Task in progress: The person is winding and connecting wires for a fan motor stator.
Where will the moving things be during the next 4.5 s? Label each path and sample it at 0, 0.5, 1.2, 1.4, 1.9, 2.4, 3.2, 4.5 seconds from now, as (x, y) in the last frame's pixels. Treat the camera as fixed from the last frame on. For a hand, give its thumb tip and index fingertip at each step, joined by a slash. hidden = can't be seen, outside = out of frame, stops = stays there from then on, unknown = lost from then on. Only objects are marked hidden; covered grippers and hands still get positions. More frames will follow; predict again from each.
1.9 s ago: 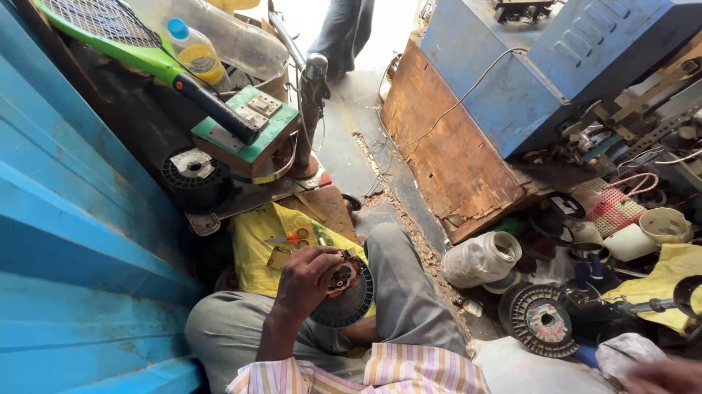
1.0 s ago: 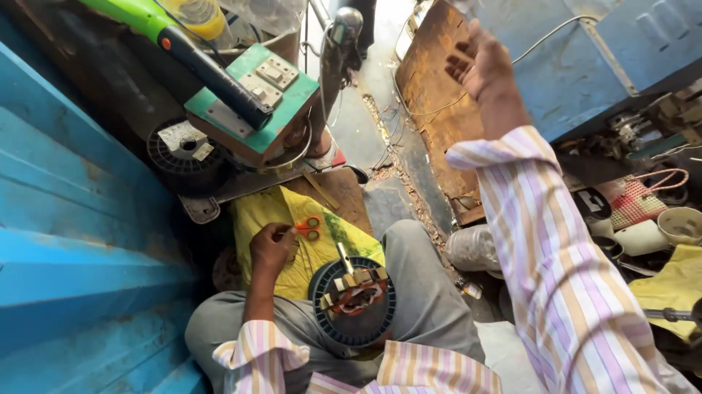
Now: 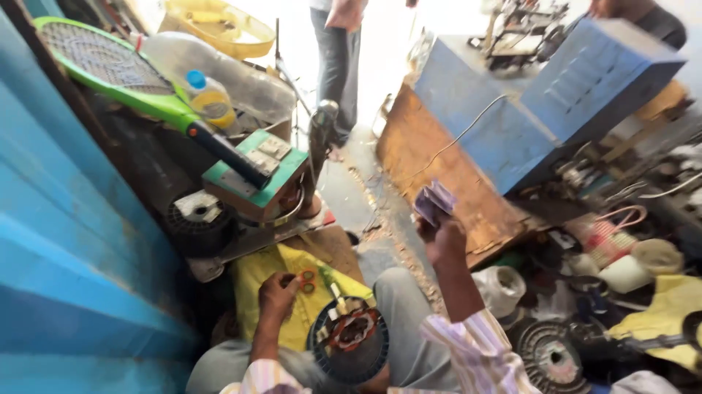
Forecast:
folded purple banknotes: (434, 202) (459, 183) (314, 271) (317, 272) (319, 282) (313, 277) stops
left hand: (300, 277)/(294, 276) (304, 278)/(298, 276) (317, 273)/(311, 263) (315, 275)/(297, 256) (309, 280)/(307, 273) (305, 274)/(300, 268) (307, 278)/(303, 269) (298, 275)/(289, 263)
right hand: (448, 203)/(442, 197) (465, 196)/(487, 179) (324, 268)/(324, 273) (327, 265)/(327, 272) (320, 269)/(323, 273) (320, 270)/(322, 276) (317, 271)/(320, 277) (316, 272)/(312, 275)

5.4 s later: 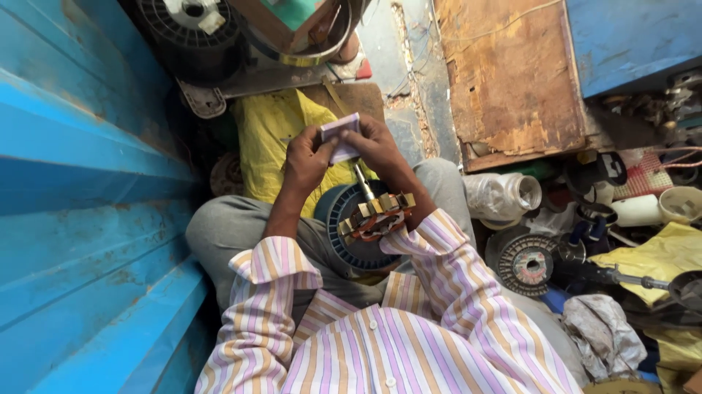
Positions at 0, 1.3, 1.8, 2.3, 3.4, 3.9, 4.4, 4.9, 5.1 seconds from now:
fan motor stator with copper coils and shaft: (376, 217) (376, 217) (376, 217) (376, 217) (388, 203) (383, 201) (385, 205) (387, 197) (396, 196)
left hand: (338, 140)/(331, 138) (331, 142)/(329, 139) (335, 148)/(331, 145) (328, 152)/(322, 149) (394, 201)/(389, 183) (339, 188)/(336, 179) (381, 161)/(374, 156) (393, 205)/(399, 198) (404, 204)/(399, 202)

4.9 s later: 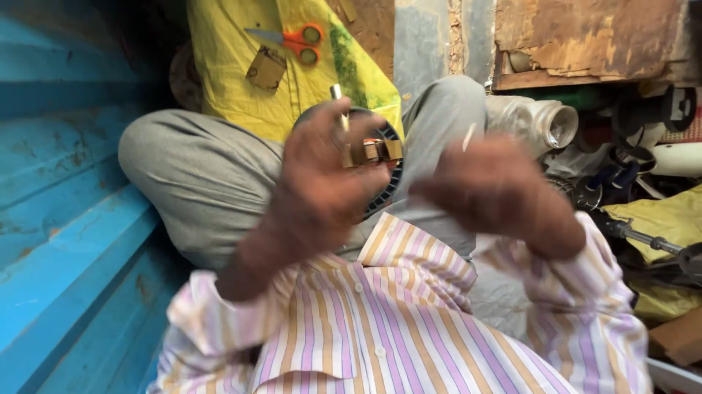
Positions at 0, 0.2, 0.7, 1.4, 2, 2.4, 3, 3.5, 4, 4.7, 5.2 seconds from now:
fan motor stator with copper coils and shaft: (362, 153) (374, 154) (360, 156) (356, 161) (351, 165) (363, 153) (360, 158) (352, 158) (357, 165) (362, 171) (358, 155)
thin white wire guide tube: (468, 137) (458, 147) (432, 169) (417, 174) (413, 162) hidden hidden hidden (409, 27) (437, 90) (457, 134)
left hand: (367, 168)/(376, 160) (382, 170)/(374, 167) (352, 168)/(358, 155) (356, 148)/(352, 131) (341, 150)/(343, 139) (365, 183)/(363, 171) (383, 198)/(375, 174) (342, 140)/(346, 133) (357, 112)/(341, 103) (370, 138)/(360, 134) (354, 178)/(368, 167)
right hand: (409, 194)/(408, 186) (386, 100)/(393, 95) (406, 209)/(405, 201) (406, 201)/(404, 196) (379, 194)/(377, 187) (392, 103)/(395, 99) (404, 87)/(412, 75) (389, 191)/(396, 196) (368, 60)/(374, 49) (374, 43)/(383, 34) (404, 190)/(397, 184)

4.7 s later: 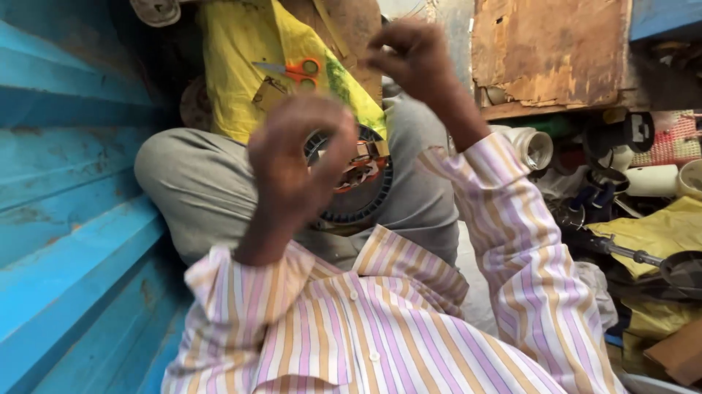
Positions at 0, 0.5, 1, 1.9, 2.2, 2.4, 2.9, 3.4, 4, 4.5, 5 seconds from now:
fan motor stator with copper coils and shaft: (353, 162) (349, 153) (337, 171) (349, 167) (352, 147) (344, 157) (351, 149) (348, 150) (342, 158) (341, 165) (348, 145)
small black spool of copper wire: hidden hidden (402, 42) (438, 38) (439, 42) (435, 46) (425, 55) (413, 48) (409, 57) (421, 56) (430, 55)
thin white wire guide tube: (415, 102) (433, 138) (393, 102) (395, 175) (401, 170) (405, 166) (417, 157) (430, 146) (390, 154) (380, 54) hidden
left hand: (359, 134)/(351, 131) (347, 173)/(359, 163) (345, 129)/(337, 120) (345, 163)/(347, 150) (361, 166)/(357, 162) (343, 97)/(335, 93) (361, 168)/(359, 161) (348, 160)/(349, 146) (339, 146)/(341, 135) (329, 114)/(319, 103) (355, 165)/(357, 152)
right hand: (361, 69)/(368, 62) (392, 189)/(385, 184) (358, 133)/(363, 132) (383, 200)/(381, 196) (364, 111)/(367, 105) (360, 81)/(367, 77) (365, 105)/(372, 99) (391, 193)/(384, 188) (371, 183)/(364, 178) (352, 94)/(360, 89) (368, 104)/(373, 98)

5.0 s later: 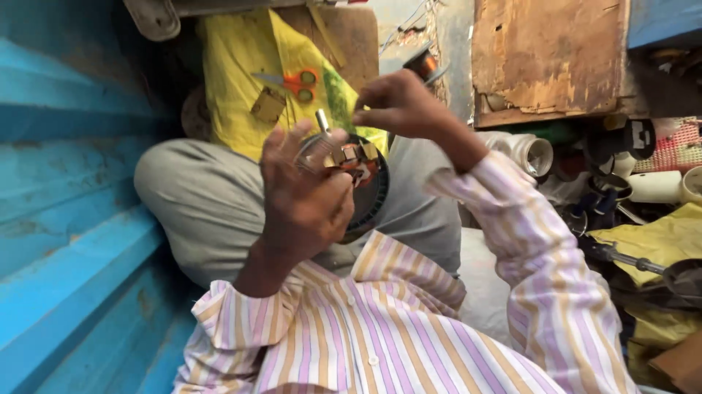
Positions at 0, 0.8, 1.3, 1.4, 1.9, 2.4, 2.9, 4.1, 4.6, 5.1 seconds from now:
fan motor stator with copper coils and shaft: (342, 159) (340, 164) (357, 177) (355, 172) (354, 173) (350, 180) (353, 169) (347, 177) (357, 160) (347, 168)
small black spool of copper wire: (426, 68) (448, 73) (471, 72) (471, 72) (471, 72) (481, 78) (462, 86) hidden (452, 92) (412, 96)
thin white wire guide tube: hidden hidden hidden hidden hidden hidden (434, 174) hidden hidden (398, 183)
left hand: (350, 178)/(352, 166) (342, 184)/(330, 167) (342, 185)/(345, 163) (345, 185)/(346, 171) (348, 184)/(349, 172) (362, 114)/(347, 104) (354, 173)/(359, 172) (361, 125)/(347, 119) (360, 178)/(355, 179) (345, 165)/(345, 157)
right hand: (365, 115)/(369, 110) (344, 124)/(349, 121) (377, 116)/(378, 114) (372, 116)/(373, 116) (363, 116)/(366, 115) (358, 74)/(371, 72) (393, 213)/(391, 207) (366, 105)/(377, 99) (372, 110)/(376, 105) (380, 217)/(377, 210)

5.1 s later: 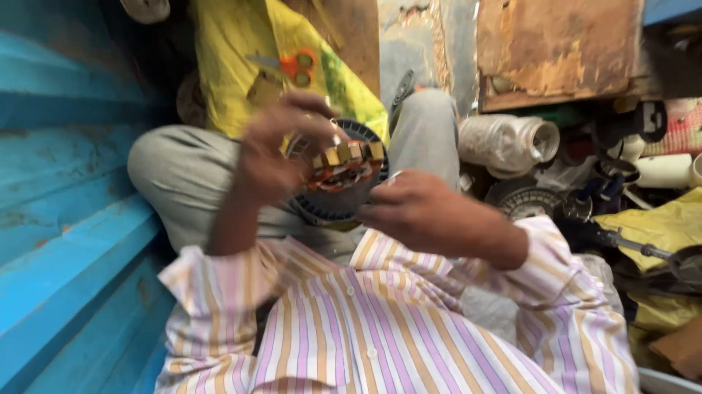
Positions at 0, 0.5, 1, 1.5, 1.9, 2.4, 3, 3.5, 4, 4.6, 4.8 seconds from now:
fan motor stator with copper coils and shaft: (341, 163) (337, 170) (343, 163) (338, 167) (340, 158) (337, 160) (326, 167) (336, 169) (344, 161) (342, 155) (344, 154)
small black spool of copper wire: (408, 88) (412, 78) (416, 70) (401, 41) (414, 10) (387, 28) (379, 48) (391, 57) (406, 64) (395, 75) (412, 58)
thin white wire guide tube: (394, 178) (396, 176) (398, 174) (401, 172) (404, 162) (408, 149) (389, 106) (395, 108) (409, 118) (425, 130) hidden
left hand: (339, 160)/(339, 153) (344, 113)/(327, 105) (351, 183)/(353, 172) (337, 163)/(341, 154) (358, 171)/(346, 153) (342, 175)/(343, 158) (328, 119)/(322, 109) (338, 120)/(329, 88) (354, 178)/(351, 167) (347, 178)/(351, 169) (351, 173)/(346, 169)
right hand: (376, 213)/(372, 206) (350, 92)/(359, 90) (367, 117)/(373, 115) (371, 215)/(360, 204) (353, 95)/(353, 91) (374, 196)/(366, 188) (352, 133)/(354, 126) (370, 103)/(376, 94) (359, 123)/(364, 118) (376, 185)/(370, 181) (356, 102)/(360, 99)

